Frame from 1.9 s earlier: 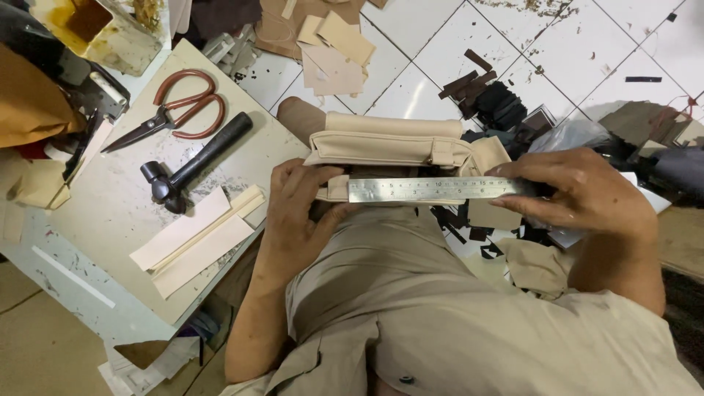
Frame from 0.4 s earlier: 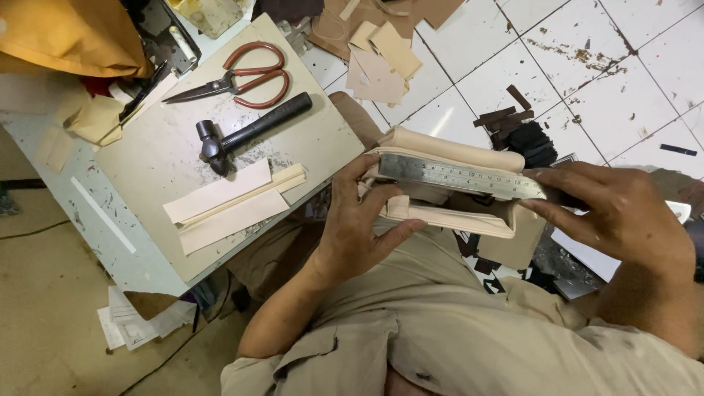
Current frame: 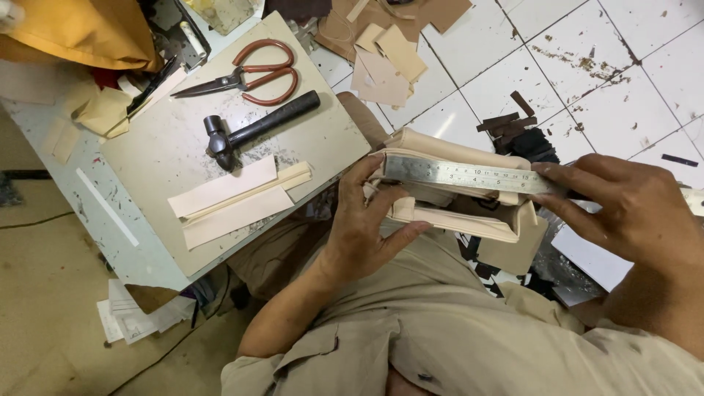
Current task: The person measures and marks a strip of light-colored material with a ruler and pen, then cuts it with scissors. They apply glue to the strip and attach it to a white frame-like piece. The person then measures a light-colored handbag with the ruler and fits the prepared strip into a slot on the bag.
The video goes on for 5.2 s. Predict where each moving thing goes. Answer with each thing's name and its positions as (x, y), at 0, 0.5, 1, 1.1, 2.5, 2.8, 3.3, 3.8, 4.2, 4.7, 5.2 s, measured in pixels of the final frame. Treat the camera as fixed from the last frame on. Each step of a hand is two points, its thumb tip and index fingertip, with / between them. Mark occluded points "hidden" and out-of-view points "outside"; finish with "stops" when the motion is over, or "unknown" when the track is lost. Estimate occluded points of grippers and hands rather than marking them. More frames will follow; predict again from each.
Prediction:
steel ruler: (533, 184) (533, 188) (530, 189) (530, 188) (488, 173) (479, 156) (265, 99) (222, 98) (144, 151) stops
cream leather handbag: (455, 185) (455, 184) (458, 183) (458, 183) (452, 203) (445, 220) (390, 239) (361, 237) (342, 253) (360, 240) (360, 240)
left hand: (425, 220)/(406, 196) (426, 221)/(406, 191) (427, 222)/(406, 194) (426, 222)/(405, 195) (432, 257)/(391, 220) (395, 269)/(380, 268) (343, 337)/(310, 304) (300, 338)/(273, 300) (242, 306)/(219, 255) (250, 205)/(238, 190) (95, 96)/(70, 104)
right hand: (543, 201)/(538, 168) (547, 205)/(547, 172) (544, 204)/(543, 172) (547, 199)/(545, 168) (498, 198)/(505, 172) (491, 169)/(501, 147) (299, 96)/(293, 70) (252, 96)/(246, 71) (195, 172)/(188, 159) (181, 163)/(201, 176) (223, 145)/(236, 150)

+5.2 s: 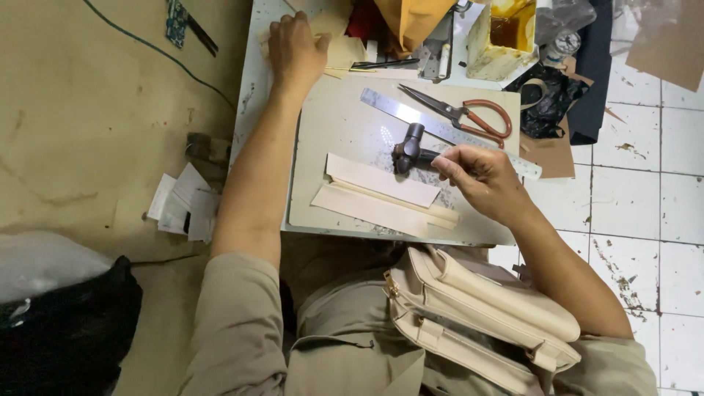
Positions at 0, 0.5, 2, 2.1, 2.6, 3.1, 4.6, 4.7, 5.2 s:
pale yellow strip of material: hidden hidden (471, 331) (469, 327) (473, 319) (472, 314) (476, 306) stops
left hand: (328, 36)/(305, 24) outside/(316, 1) (436, 319)/(441, 274) (431, 328)/(439, 279) (431, 298)/(423, 300) (434, 290)/(424, 296) (433, 285)/(426, 279) (432, 286)/(428, 275) (430, 285)/(427, 272)
right hand: (438, 164)/(439, 174) (448, 145)/(446, 146) (466, 327)/(485, 342) (455, 318)/(489, 336) (453, 320)/(447, 301) (462, 306)/(472, 311) (505, 312)/(511, 324) (507, 312)/(507, 318) (510, 308)/(512, 322)

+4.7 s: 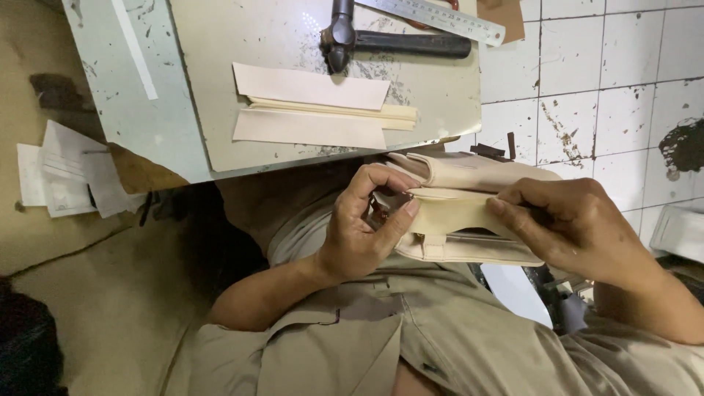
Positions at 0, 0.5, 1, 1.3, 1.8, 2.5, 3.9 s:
cream leather handbag: (470, 207) (462, 209) (462, 206) (460, 203) (459, 203) (484, 202) (505, 209)
pale yellow strip of material: (462, 212) (459, 212) (463, 210) (463, 207) (461, 206) (474, 201) (496, 213)
left hand: (412, 204)/(404, 192) (408, 203)/(403, 189) (408, 210)/(411, 198) (426, 256)/(416, 202) (424, 257)/(416, 198) (429, 227)/(430, 193) (431, 190)/(426, 195)
right hand: (498, 209)/(497, 215) (500, 205)/(503, 219) (502, 205)/(502, 219) (507, 200)/(507, 216) (505, 204)/(501, 216) (509, 198)/(511, 220) (559, 218)/(555, 221)

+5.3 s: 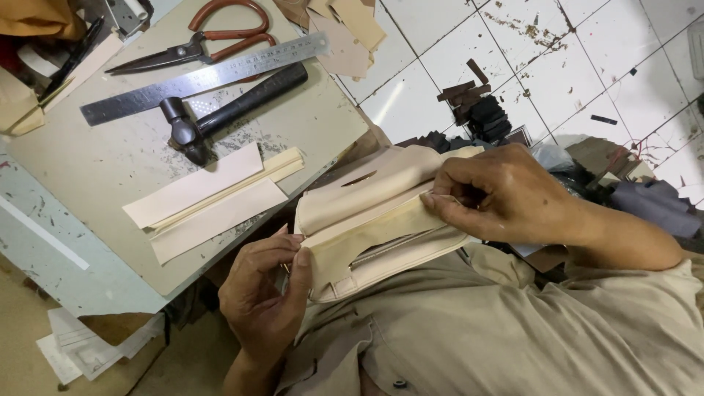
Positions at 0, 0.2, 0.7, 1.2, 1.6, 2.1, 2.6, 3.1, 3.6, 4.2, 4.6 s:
cream leather handbag: (391, 220) (390, 220) (388, 214) (390, 213) (390, 212) (394, 203) stops
pale yellow strip of material: (371, 233) (370, 233) (369, 225) (371, 223) (365, 230) (304, 191) (261, 94) (156, 100) (157, 98) (164, 101) (157, 99)
left hand: (302, 251)/(298, 258) (303, 251)/(298, 258) (299, 242)/(295, 242) (306, 239)/(296, 235) (299, 242)/(290, 239) (303, 237)/(273, 162) (184, 129)/(202, 143) (98, 124)/(106, 130) (96, 114)/(89, 118) (107, 122)/(103, 117) (96, 120)/(91, 112)
right hand: (428, 204)/(444, 207) (426, 204)/(446, 205) (425, 195)/(446, 200) (423, 192)/(439, 195) (420, 192)/(431, 190) (342, 145)/(340, 133) (309, 54)/(314, 60) (202, 67)/(201, 67) (207, 69)/(209, 67) (207, 74)/(215, 68) (208, 79)/(216, 73)

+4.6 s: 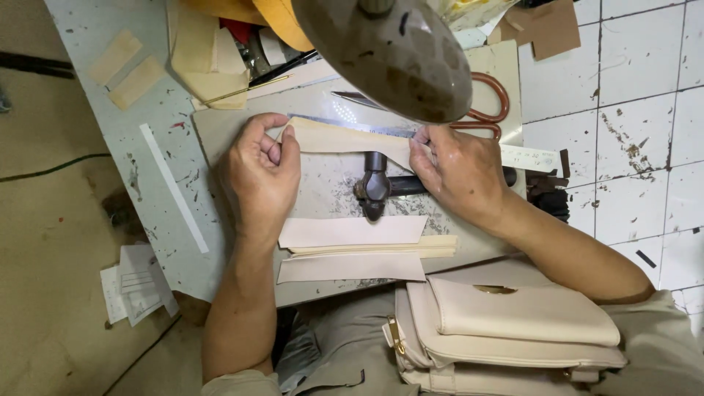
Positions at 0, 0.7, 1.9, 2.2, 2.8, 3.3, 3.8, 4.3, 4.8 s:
cream leather handbag: (506, 335) (506, 335) (506, 335) (506, 335) (506, 335) (506, 335) (506, 335) (518, 319) (518, 318)
pale yellow strip of material: (355, 141) (355, 141) (359, 140) (358, 141) (358, 143) (356, 179) outside outside outside
left hand: (286, 132)/(286, 122) (287, 131)/(287, 122) (288, 134)/(286, 128) (289, 135)/(287, 129) (288, 137)/(291, 128) (274, 163)/(270, 150) outside outside/(424, 381) outside/(406, 385)
right hand: (415, 147)/(423, 143) (421, 143)/(431, 146) (422, 146)/(433, 144) (422, 141)/(434, 142) (424, 142)/(434, 142) (431, 177)/(438, 183) (447, 394)/(427, 378) outside (443, 382)/(458, 386)

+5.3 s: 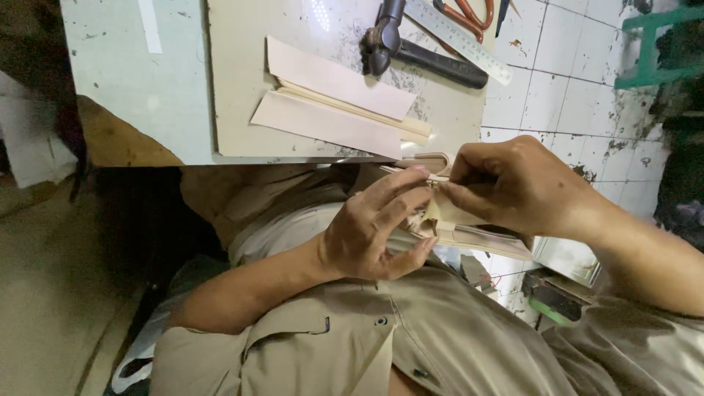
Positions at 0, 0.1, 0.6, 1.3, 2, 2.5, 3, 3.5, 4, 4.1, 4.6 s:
cream leather handbag: (462, 209) (463, 209) (463, 210) (462, 210) (452, 212) (439, 213) (430, 212) (424, 212) stops
pale yellow strip of material: (449, 211) (448, 210) (447, 209) (451, 208) (466, 205) (478, 204) (488, 206) stops
left hand: (429, 239)/(431, 194) (430, 240)/(432, 192) (430, 238)/(431, 186) (436, 236)/(435, 186) (442, 231)/(447, 188) (455, 237)/(436, 201) (454, 238)/(439, 196) (446, 237)/(438, 191) stops
right hand: (440, 195)/(455, 200) (439, 193)/(457, 199) (438, 191)/(457, 199) (440, 189)/(464, 201) (467, 194)/(480, 202) (491, 196)/(501, 207) (520, 206)/(527, 215) (527, 209)/(528, 221) (540, 211)/(532, 219) stops

